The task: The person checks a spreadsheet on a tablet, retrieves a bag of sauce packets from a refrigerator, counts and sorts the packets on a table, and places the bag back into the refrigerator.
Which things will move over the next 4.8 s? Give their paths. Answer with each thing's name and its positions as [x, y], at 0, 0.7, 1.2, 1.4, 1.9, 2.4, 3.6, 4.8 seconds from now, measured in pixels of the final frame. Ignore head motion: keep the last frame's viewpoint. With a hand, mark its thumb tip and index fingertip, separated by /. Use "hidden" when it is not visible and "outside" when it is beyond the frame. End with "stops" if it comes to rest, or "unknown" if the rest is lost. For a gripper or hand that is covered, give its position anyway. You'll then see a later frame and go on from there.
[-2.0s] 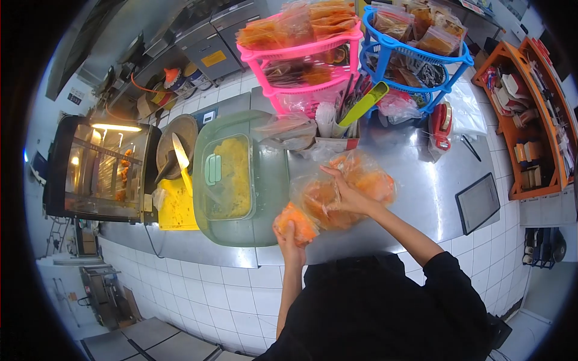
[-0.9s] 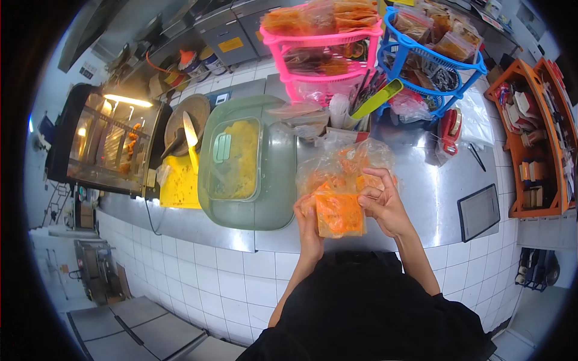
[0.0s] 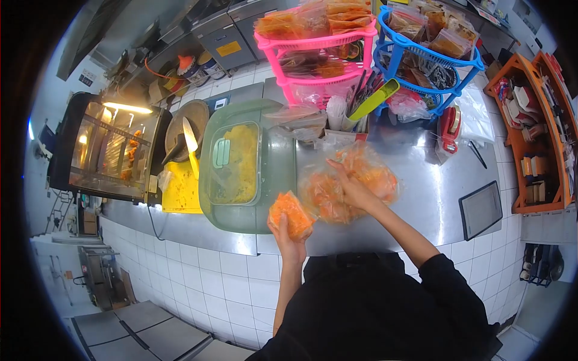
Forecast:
stack of orange sauce packets: [290, 215] [288, 214] [289, 214] [291, 212] [322, 221] [299, 214] [306, 191] [424, 73]
left hand: [281, 216]/[277, 208] [279, 215]/[272, 209] [280, 215]/[273, 210] [285, 212]/[275, 206] [302, 214]/[320, 201] [284, 217]/[286, 205] [307, 197]/[291, 186] [299, 8]/[287, 19]
right hand: [339, 187]/[331, 163] [328, 189]/[327, 163] [340, 189]/[338, 167] [375, 184]/[375, 161] [324, 203]/[323, 175] [344, 199]/[337, 173] [320, 199]/[329, 164] [439, 71]/[423, 62]

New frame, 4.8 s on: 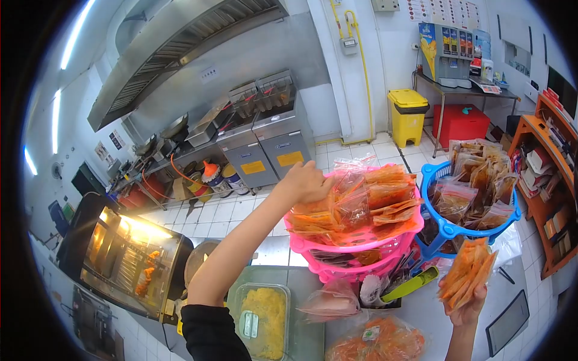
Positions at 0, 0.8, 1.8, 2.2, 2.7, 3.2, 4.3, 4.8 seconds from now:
stack of orange sauce packets: [467, 273] [302, 169] [318, 195] [318, 195] hidden hidden hidden hidden
clear plastic bag of sauce packets: [377, 341] [377, 341] [377, 341] [377, 350] [379, 349] [391, 360] outside outside
left hand: [333, 181]/[319, 188] [312, 208]/[314, 204] [192, 204]/[215, 181] [365, 359]/[360, 344] outside/[355, 360] outside outside outside
right hand: [483, 282]/[467, 255] [307, 183]/[299, 156] [395, 199]/[375, 170] [403, 357]/[414, 335] [419, 358]/[426, 342] [467, 340]/[480, 320] outside/[389, 358] outside/[409, 353]

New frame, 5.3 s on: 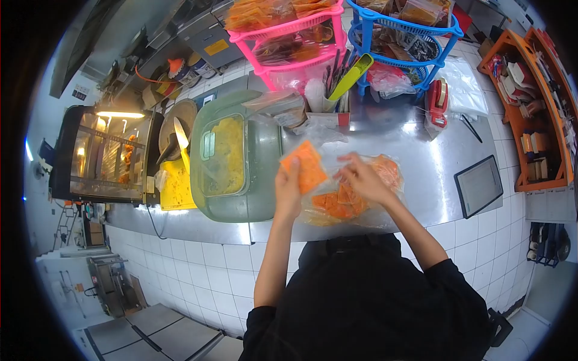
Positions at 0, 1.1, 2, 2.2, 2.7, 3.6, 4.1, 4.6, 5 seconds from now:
bunch of orange sauce packets: [304, 166] [280, 183] [315, 198] [320, 199] [304, 197] [308, 189] stops
bunch of orange sauce packets: hidden hidden hidden hidden [373, 173] [366, 165] stops
left hand: [293, 158]/[301, 157] [264, 176]/[281, 169] [323, 202]/[313, 187] [322, 209]/[316, 189] [330, 199]/[329, 189] [353, 207]/[351, 184] [347, 185]/[356, 171] [363, 198]/[363, 183] [356, 205]/[364, 189]
right hand: [336, 185]/[336, 164] [325, 212]/[319, 194] [325, 212]/[327, 189] [350, 206]/[343, 181] [374, 201]/[361, 177] [367, 167]/[361, 155] stops

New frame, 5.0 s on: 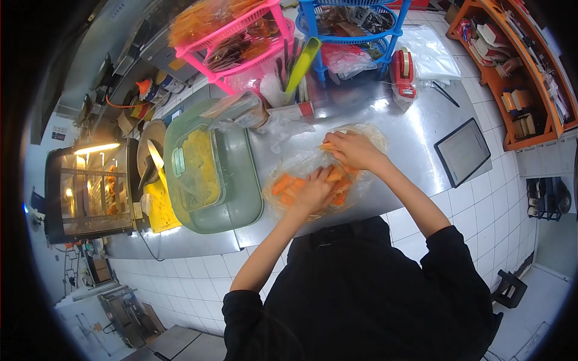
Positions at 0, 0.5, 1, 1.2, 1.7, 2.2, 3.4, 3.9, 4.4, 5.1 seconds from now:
bunch of orange sauce packets: [334, 148] [335, 150] [337, 150] [337, 151] [340, 149] [341, 145] [343, 149] [339, 154] [326, 157] [323, 158]
left hand: [332, 193]/[338, 176] [334, 191]/[332, 182] [315, 202]/[311, 200] [309, 210]/[305, 209] [335, 189]/[339, 181] [341, 178]/[334, 169] [348, 159]/[327, 134] [353, 171]/[323, 132] [335, 176]/[322, 135] [334, 177]/[324, 137]
right hand: [335, 153]/[330, 143] [334, 153]/[329, 144] [337, 155]/[329, 143] [338, 158]/[331, 142] [350, 151]/[343, 136] [353, 150]/[348, 135] [362, 153]/[356, 137] [353, 175]/[344, 143] [339, 179]/[333, 144] [333, 168]/[334, 143]

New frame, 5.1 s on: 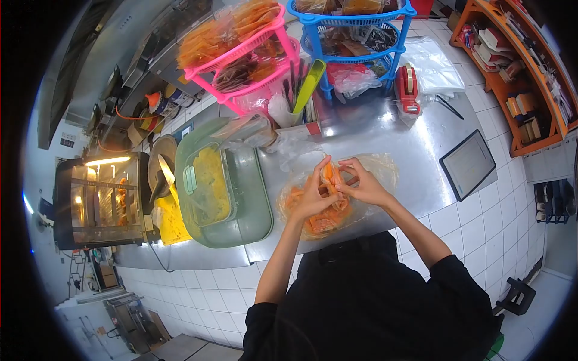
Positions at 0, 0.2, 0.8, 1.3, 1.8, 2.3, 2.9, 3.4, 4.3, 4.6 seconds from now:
bunch of orange sauce packets: [330, 179] [332, 179] [325, 183] [322, 182] [309, 189] [309, 199] [316, 199] [312, 196] [311, 202] [309, 202]
left hand: [340, 196]/[330, 158] [342, 197]/[334, 158] [330, 194]/[323, 164] [317, 199]/[311, 167] [302, 205]/[293, 166] [296, 214]/[287, 171] [325, 210]/[303, 172] [320, 215]/[299, 169] [314, 211]/[308, 193] [311, 209]/[306, 195]
right hand: [340, 187]/[341, 163] [338, 189]/[341, 163] [353, 195]/[349, 167] [359, 197]/[355, 164] [356, 193]/[351, 170] [356, 191]/[352, 178] [338, 226]/[343, 185] [342, 239]/[328, 209] [331, 233]/[319, 208] [324, 233]/[312, 207]

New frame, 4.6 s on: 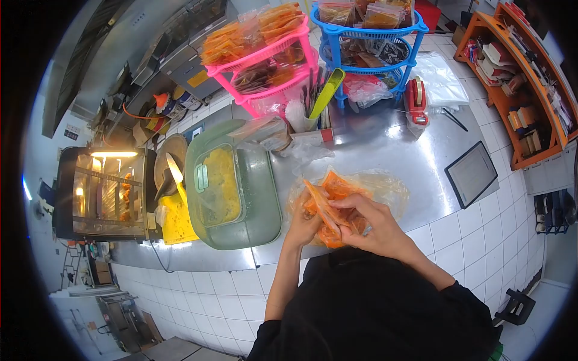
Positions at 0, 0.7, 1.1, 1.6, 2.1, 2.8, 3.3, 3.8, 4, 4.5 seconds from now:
bunch of orange sauce packets: [329, 200] [304, 198] [295, 198] [318, 202] [327, 208] [326, 214] [329, 204] [324, 207] [324, 208] [316, 199]
left hand: [329, 208]/[324, 195] [275, 191]/[283, 177] [271, 196]/[281, 186] [291, 196]/[310, 187] [297, 217]/[313, 194] [328, 246]/[315, 194] [334, 220]/[325, 199] [330, 220]/[326, 203] [334, 222]/[328, 201] [314, 209]/[305, 191]
right hand: [344, 229]/[335, 203] [382, 202]/[381, 182] [371, 217]/[361, 206] [346, 205]/[344, 179] [340, 206]/[344, 175] [345, 218]/[345, 175] [344, 212]/[344, 184] [351, 214]/[329, 191] [354, 215]/[325, 191] [362, 210]/[359, 176]

